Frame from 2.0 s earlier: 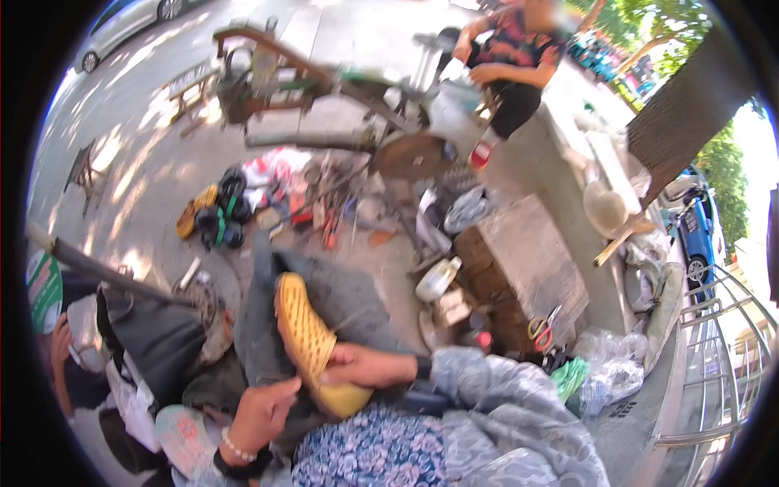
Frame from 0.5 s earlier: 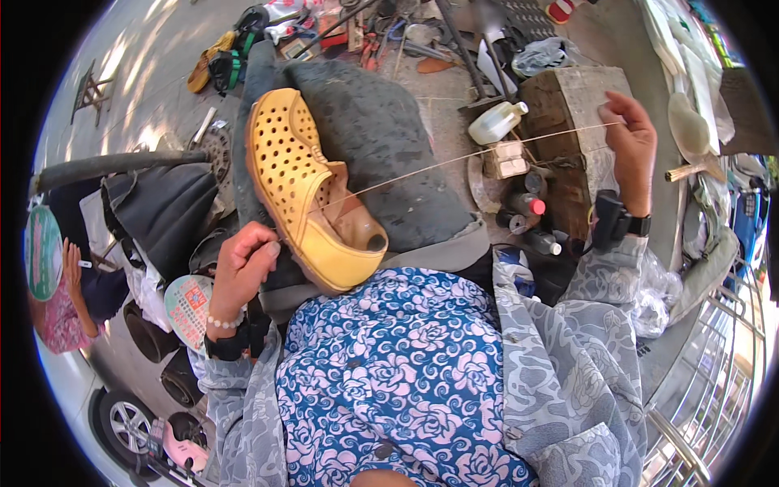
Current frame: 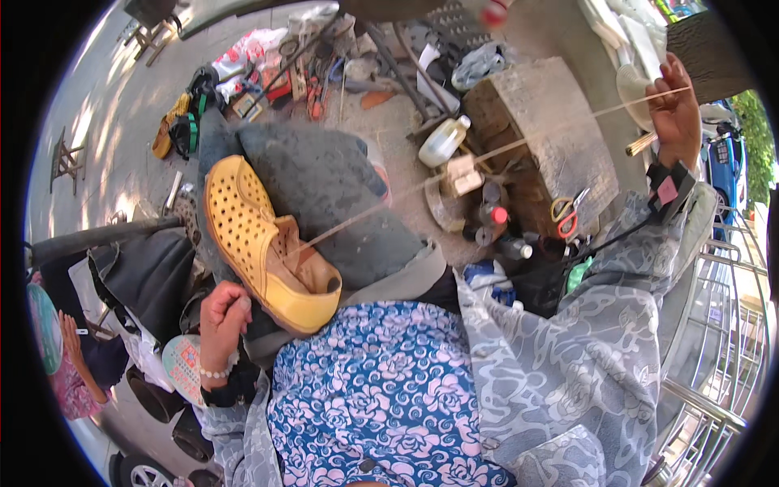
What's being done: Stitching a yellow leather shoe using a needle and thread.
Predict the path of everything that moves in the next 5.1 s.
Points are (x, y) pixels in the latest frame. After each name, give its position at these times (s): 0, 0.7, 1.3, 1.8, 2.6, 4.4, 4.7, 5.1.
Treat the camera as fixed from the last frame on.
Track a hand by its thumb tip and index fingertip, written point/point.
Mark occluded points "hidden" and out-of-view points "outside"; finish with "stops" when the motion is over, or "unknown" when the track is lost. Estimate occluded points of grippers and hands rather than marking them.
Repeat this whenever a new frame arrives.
yellow perforated leather shoe: (264, 250) (274, 247) (277, 251) (278, 241) (278, 245) (311, 198) (291, 231) (303, 239)
beige thread: (487, 156) (471, 137) (382, 192) (309, 246) (302, 267) hidden hidden hidden
left hand: (244, 300)/(247, 303) (257, 300)/(258, 304) (260, 305)/(260, 308) (259, 294)/(262, 297) (255, 297)/(262, 294) (278, 277)/(282, 271) (276, 288)/(287, 271) (290, 281)/(286, 278)
right hand: (674, 68)/(665, 55) (671, 41)/(673, 33) (486, 117)/(468, 76) (340, 235)/(330, 230) (321, 231)/(315, 236) (350, 221)/(335, 210) (317, 237)/(304, 243) (327, 254)/(314, 257)

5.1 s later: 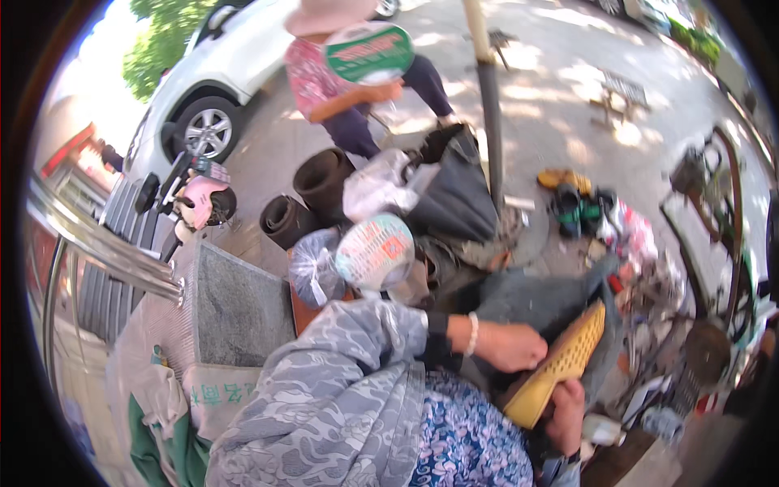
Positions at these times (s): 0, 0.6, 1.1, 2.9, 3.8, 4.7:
yellow perforated leather shoe: (557, 365) (555, 359) (555, 356) (561, 348) (562, 354) (561, 359)
metal stitching awl: hidden hidden hidden (515, 370) (531, 316) (435, 298)
beige thread: hidden hidden hidden (512, 334) (543, 349) (481, 343)
left hand: (531, 367)/(529, 361) (525, 361)/(510, 360) (523, 356)/(500, 346) (474, 363)/(510, 363) (536, 323)/(535, 337) (436, 302)/(443, 298)
right hand: (550, 386)/(546, 377) (545, 377)/(539, 368) (541, 375)/(537, 359) (551, 363)/(546, 355) (530, 367)/(555, 340) (564, 392)/(581, 368)

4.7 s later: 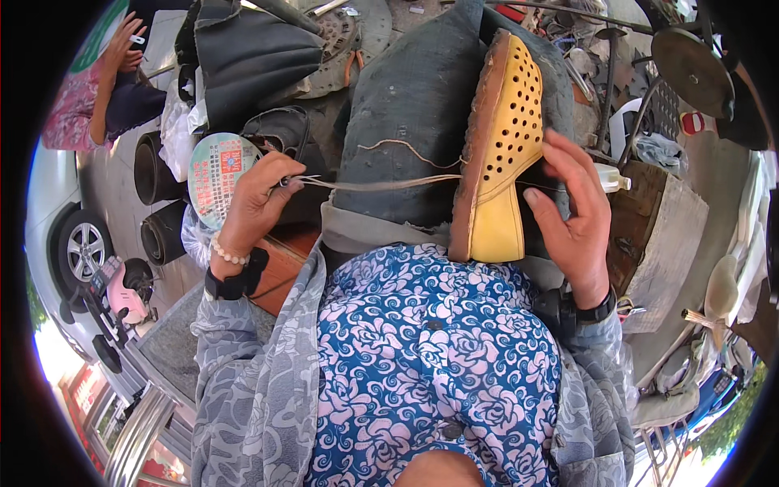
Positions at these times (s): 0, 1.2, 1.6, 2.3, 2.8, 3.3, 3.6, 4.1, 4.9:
metal stitching awl: (290, 181) (384, 180) (379, 203) (428, 164) (288, 205) (304, 143) (307, 158) (411, 182) (333, 179)
beige thread: (383, 184) (428, 168) (435, 171) (451, 159) (394, 190) (403, 165) (407, 168) (438, 167) (409, 183)
left hand: (295, 183)/(299, 173) (390, 176)/(399, 166) (395, 192)/(405, 174) (417, 162)/(424, 154) (303, 218)/(321, 215) (332, 158)/(342, 141) (344, 164)/(341, 154) (407, 177)/(410, 162) (360, 204)/(358, 198)
right hand: (532, 197)/(538, 155) (526, 214)/(513, 199) (532, 207)/(521, 193) (523, 208)/(514, 194) (528, 211)/(519, 194) (533, 214)/(516, 194) (530, 213)/(514, 195) (527, 214)/(513, 196) (599, 234)/(579, 226)

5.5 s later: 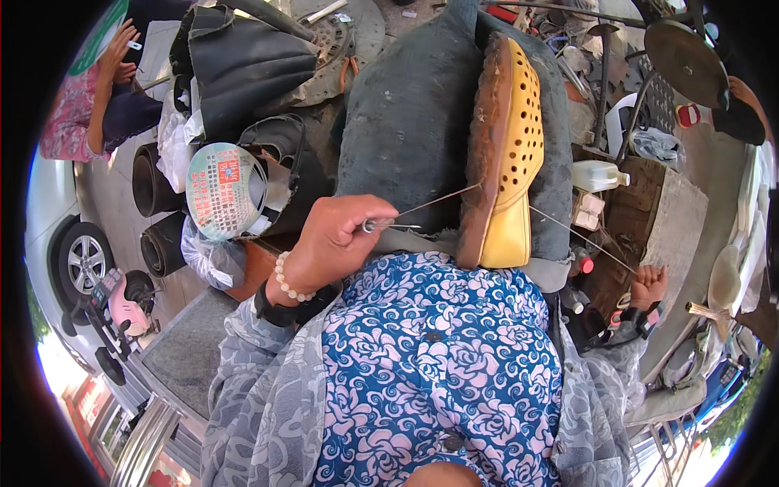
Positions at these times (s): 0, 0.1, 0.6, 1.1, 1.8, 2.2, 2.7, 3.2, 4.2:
yellow perforated leather shoe: (502, 152) (502, 152) (493, 149) (502, 154) (513, 151) (504, 152) (492, 148) (484, 151) (494, 135)
metal stitching awl: (375, 225) (340, 205) (424, 189) (446, 203) (455, 205) (469, 204) (440, 204) (399, 193) (365, 152)
beige thread: (438, 200) (416, 185) (347, 171) (351, 178) (358, 176) (568, 195) (568, 181) (558, 187) (401, 176)
left hand: (381, 219)/(389, 214) (362, 206)/(366, 200) (432, 186)/(448, 156) (453, 210)/(467, 192) (459, 209)/(479, 190) (495, 220)/(459, 194) (461, 200)/(439, 197) (428, 203)/(439, 184) (391, 180)/(395, 118)
right hand: (666, 264)/(658, 276) (657, 246)/(649, 254) (525, 210)/(516, 174) (530, 214)/(512, 195) (541, 214)/(527, 206) (619, 185)/(590, 175) (592, 185)/(577, 210) (618, 220)/(636, 175) (475, 209)/(480, 155)

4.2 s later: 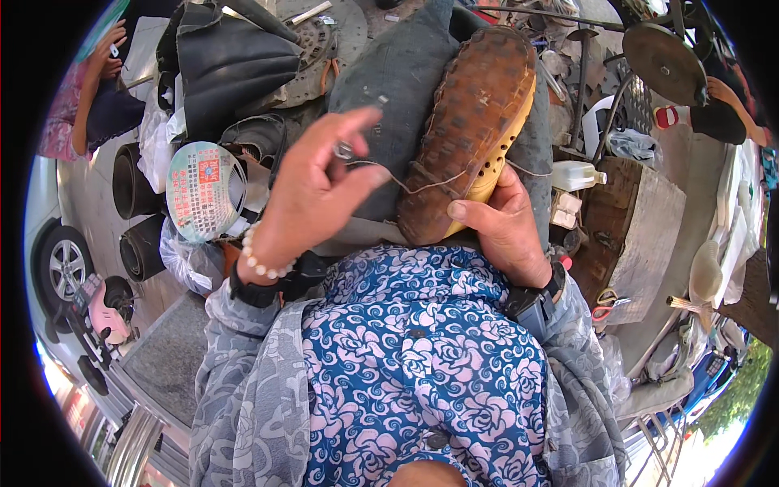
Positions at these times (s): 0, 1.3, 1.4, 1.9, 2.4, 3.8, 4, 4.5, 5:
yellow perforated leather shoe: (472, 134) (475, 137) (475, 136) (473, 146) (467, 143) (431, 133) (421, 137) (399, 141) (423, 139)
metal stitching awl: (346, 150) (432, 196) (432, 196) (415, 190) (411, 188) (376, 183) (370, 180) stops
beige thread: (411, 190) (411, 190) (411, 190) (411, 190) (411, 190) (411, 190) (461, 164) (448, 188) (528, 191)
left hand: (371, 177)/(376, 116) (386, 229)/(417, 199) (388, 229)/(417, 199) (360, 209)/(396, 190) (352, 198)/(399, 185) (349, 194)/(371, 180) (354, 186)/(362, 181) (347, 176)/(349, 181) (355, 188)/(358, 181)
right hand: (454, 205)/(459, 153) (460, 208)/(461, 166) (461, 207)/(463, 166) (464, 214)/(454, 183) (456, 206)/(442, 175) (447, 269)/(419, 221) (501, 189)/(500, 171) (538, 215)/(517, 220) (432, 192)/(411, 181)

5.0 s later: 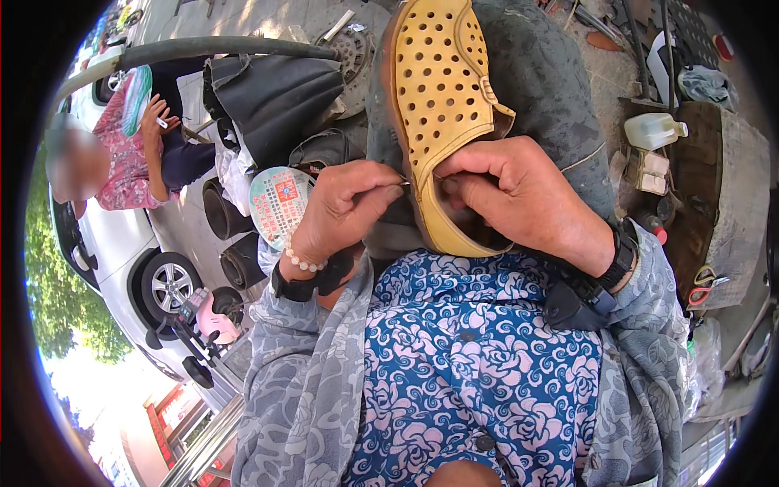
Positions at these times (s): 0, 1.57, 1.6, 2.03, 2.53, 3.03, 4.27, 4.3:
yellow perforated leather shoe: (446, 128) (483, 127) (480, 124) (493, 103) (517, 94) (501, 95) (501, 117) (501, 119)
metal stitching awl: (404, 183) (455, 181) (459, 178) (453, 191) (359, 242) (445, 202) (329, 204) (330, 208)
beige thread: (582, 161) (401, 156) (401, 156) (398, 159) (442, 210) (398, 147) (429, 165) (429, 165)
left hand: (394, 191)/(396, 184) (407, 213)/(439, 172) (413, 210)/(445, 169) (398, 236)/(436, 187) (351, 264)/(386, 237) (458, 213)/(458, 210) (335, 201)/(338, 188) (340, 202)/(340, 190)
right hand: (458, 184)/(436, 176) (505, 173)/(494, 122) (484, 179)/(469, 125) (475, 200)/(469, 162) (508, 201)/(503, 170) (483, 213)/(486, 137) (544, 191)/(535, 164) (542, 191)/(534, 167)

